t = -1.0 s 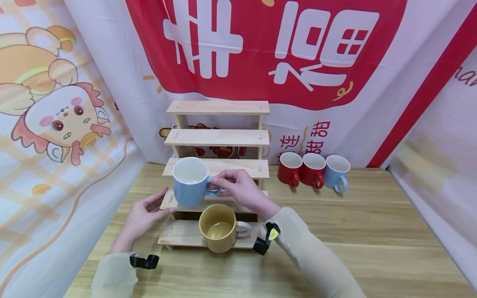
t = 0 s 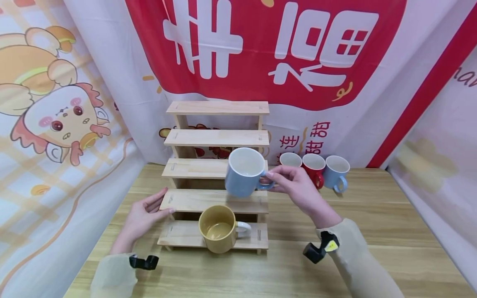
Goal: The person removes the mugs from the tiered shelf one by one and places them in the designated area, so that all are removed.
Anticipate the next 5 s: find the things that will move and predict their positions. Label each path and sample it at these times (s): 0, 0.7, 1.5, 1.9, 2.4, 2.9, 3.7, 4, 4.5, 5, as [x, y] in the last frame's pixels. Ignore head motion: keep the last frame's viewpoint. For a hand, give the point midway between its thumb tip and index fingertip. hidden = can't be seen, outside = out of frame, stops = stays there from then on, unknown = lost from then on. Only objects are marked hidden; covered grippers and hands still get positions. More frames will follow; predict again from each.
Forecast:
light blue mug: [245, 172] [290, 177] [346, 181] [369, 177] [377, 170] [363, 171] [359, 173] stops
right hand: [261, 175] [306, 183] [361, 193] [382, 189] [387, 178] [369, 176] [362, 179] [364, 178] [374, 158] [342, 145]

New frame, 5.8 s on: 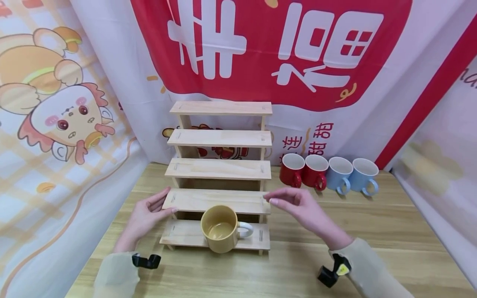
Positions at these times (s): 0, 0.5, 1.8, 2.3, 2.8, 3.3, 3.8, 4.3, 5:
yellow mug with white handle: [221, 228] [221, 228] [223, 229] [226, 228] [229, 230] [241, 237] [266, 225] [305, 203] [359, 190]
right hand: [265, 198] [243, 225] [239, 228] [243, 228] [245, 231] [258, 234] [284, 223] [324, 204] [378, 201]

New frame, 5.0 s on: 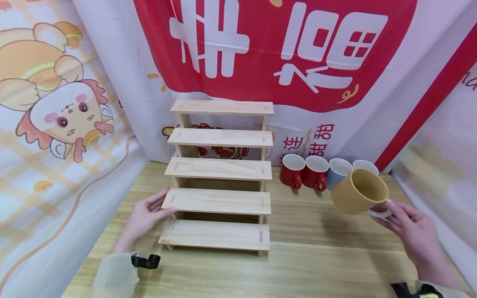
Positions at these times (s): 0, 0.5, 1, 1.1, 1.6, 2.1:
yellow mug with white handle: [359, 192] [378, 202] [392, 214] [394, 214] [400, 195] [393, 179]
right hand: [379, 203] [396, 213] [409, 226] [411, 226] [406, 205] [394, 187]

